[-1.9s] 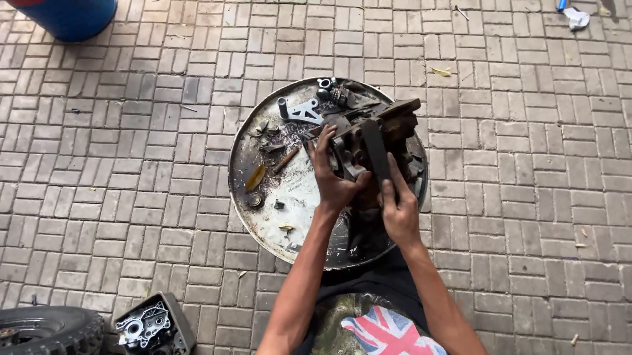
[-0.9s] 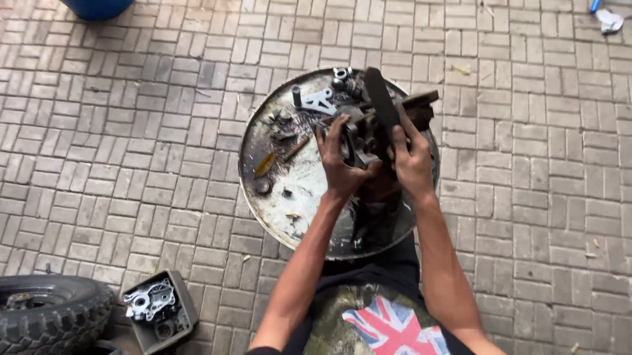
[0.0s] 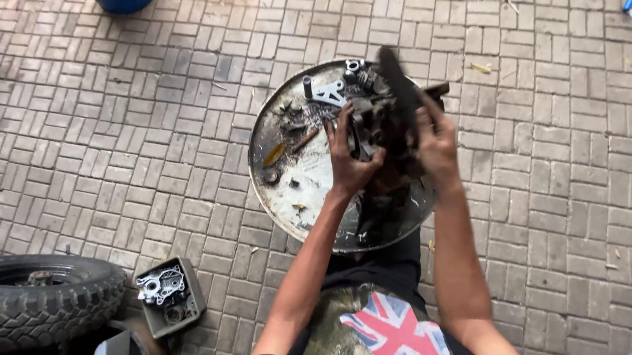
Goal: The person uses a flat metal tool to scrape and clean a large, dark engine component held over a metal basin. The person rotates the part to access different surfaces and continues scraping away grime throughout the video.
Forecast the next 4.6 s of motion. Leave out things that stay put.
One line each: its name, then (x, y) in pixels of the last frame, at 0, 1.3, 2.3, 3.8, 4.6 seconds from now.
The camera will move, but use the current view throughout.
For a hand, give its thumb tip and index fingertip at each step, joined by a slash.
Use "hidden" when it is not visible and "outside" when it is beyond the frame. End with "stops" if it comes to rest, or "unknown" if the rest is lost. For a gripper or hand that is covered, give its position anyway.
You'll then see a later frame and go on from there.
dark long-handled wire brush: (404, 91) (392, 82) (397, 90) (405, 96) (379, 83)
large grimy engine casing: (386, 145) (394, 119) (418, 102) (382, 120) (372, 100)
left hand: (381, 150)/(350, 109) (386, 141)/(321, 122) (401, 135)/(337, 122) (388, 145)/(350, 104) (382, 140)/(338, 101)
right hand: (423, 109)/(417, 90) (410, 101)/(390, 78) (425, 108)/(388, 78) (415, 130)/(415, 94) (414, 94)/(384, 72)

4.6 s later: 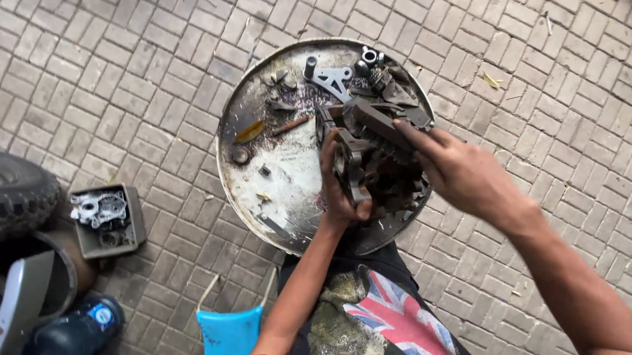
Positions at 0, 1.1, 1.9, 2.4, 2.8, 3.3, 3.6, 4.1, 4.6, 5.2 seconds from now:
dark long-handled wire brush: (388, 130) (402, 134) (411, 130) (438, 130) (425, 133) (426, 122) (414, 129) (413, 132) (374, 154) (427, 126)
large grimy engine casing: (373, 161) (415, 168) (422, 157) (410, 160) (412, 161) (423, 160) (428, 162) (401, 160) stops
left hand: (368, 211)/(334, 144) (374, 183)/(356, 183) (375, 181)/(366, 175) (359, 180)/(354, 181) (361, 185)/(353, 183) (380, 181)/(362, 180) (403, 204)/(356, 182) (344, 219)/(340, 187) (341, 209)/(348, 194) (353, 208)/(346, 191)
right hand: (421, 159)/(398, 120) (436, 142)/(406, 133) (451, 126)/(413, 124) (476, 129)/(440, 125) (466, 125)/(430, 127) (456, 113)/(433, 120) (445, 118)/(423, 125) (449, 122)/(426, 133) (404, 144)/(382, 153) (457, 112)/(432, 123)

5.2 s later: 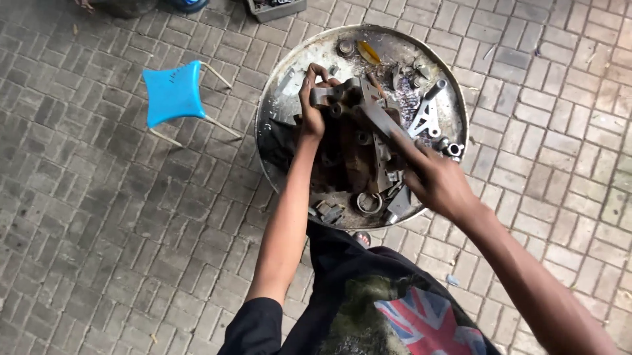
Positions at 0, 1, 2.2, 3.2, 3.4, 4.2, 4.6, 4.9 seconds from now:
dark long-handled wire brush: (392, 134) (357, 96) (373, 86) (383, 106) (374, 100) (385, 94) (381, 95) (364, 86)
left hand: (310, 78)/(324, 80) (301, 82)/(316, 73) (309, 62)/(324, 71) (304, 63)/(325, 72) (302, 62)/(322, 71) (306, 63)/(323, 72) (306, 66)/(326, 72) (311, 63)/(327, 70)
right hand: (409, 170)/(395, 131) (383, 125)/(361, 102) (388, 108)/(365, 75) (408, 126)/(378, 103) (400, 121)/(367, 100) (402, 113)/(376, 83) (400, 116)/(374, 83) (381, 106)/(361, 70)

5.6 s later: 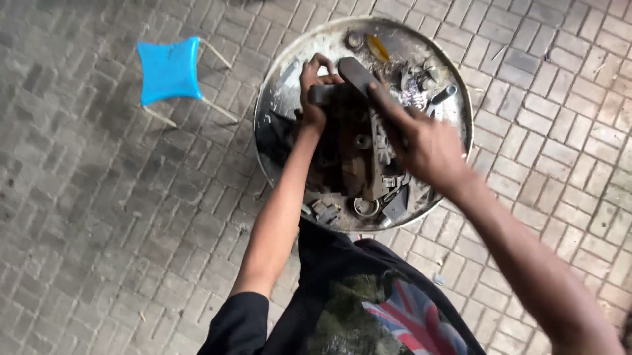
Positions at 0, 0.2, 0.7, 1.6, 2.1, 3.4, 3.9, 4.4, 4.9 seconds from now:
dark long-handled wire brush: (375, 99) (397, 148) (400, 173) (384, 146) (393, 138) (392, 160) (395, 184) (393, 165) (397, 138)
right hand: (387, 117)/(376, 79) (401, 174)/(408, 132) (400, 204)/(408, 159) (383, 173)/(392, 129) (390, 164)/(401, 122) (387, 193)/(394, 148) (387, 221)/(394, 174) (390, 195)/(392, 152) (390, 175)/(399, 129)

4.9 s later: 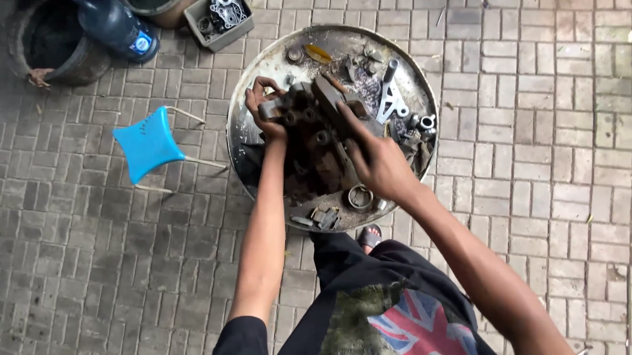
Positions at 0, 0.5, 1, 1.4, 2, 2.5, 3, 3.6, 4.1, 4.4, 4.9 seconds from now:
dark long-handled wire brush: (343, 114) (348, 139) (357, 149) (354, 151) (340, 120) (363, 158) (352, 142) (331, 111) (354, 148) (332, 113) (356, 117)
right hand: (351, 151)/(340, 106) (357, 175)/(341, 130) (364, 185)/(351, 141) (363, 187)/(351, 141) (349, 151)/(340, 108) (372, 194)/(360, 150) (364, 180)/(351, 136) (338, 148)/(323, 104) (360, 183)/(349, 138) (342, 148)/(330, 102) (366, 138)/(353, 100)

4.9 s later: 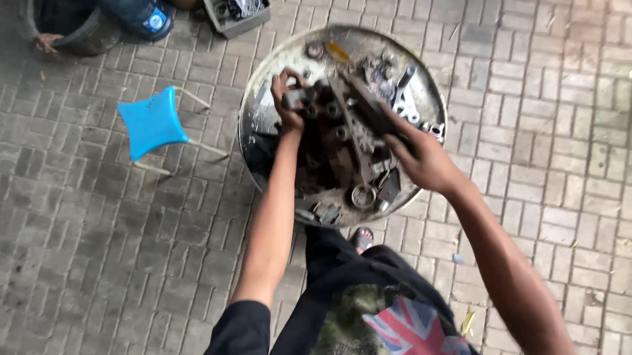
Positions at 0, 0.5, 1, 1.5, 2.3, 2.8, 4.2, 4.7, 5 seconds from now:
dark long-handled wire brush: (379, 118) (426, 179) (357, 112) (324, 117) (352, 110) (372, 104) (383, 118) (360, 113) (386, 124)
large grimy engine casing: (337, 135) (332, 134) (322, 133) (330, 137) (347, 139) (346, 137) (340, 140) stops
left hand: (273, 73)/(297, 81) (275, 72)/(296, 84) (326, 166)/(307, 140) (358, 161)/(343, 171) (355, 166)/(353, 167) (354, 163)/(350, 163) (353, 169)/(351, 174) (351, 162)/(347, 167) (352, 167)/(347, 169)
right hand: (386, 140)/(379, 102) (421, 201)/(433, 182) (386, 131)/(358, 107) (369, 119)/(334, 112) (389, 126)/(350, 108) (410, 122)/(371, 102) (415, 136)/(376, 117) (388, 137)/(348, 115) (413, 154)/(372, 124)

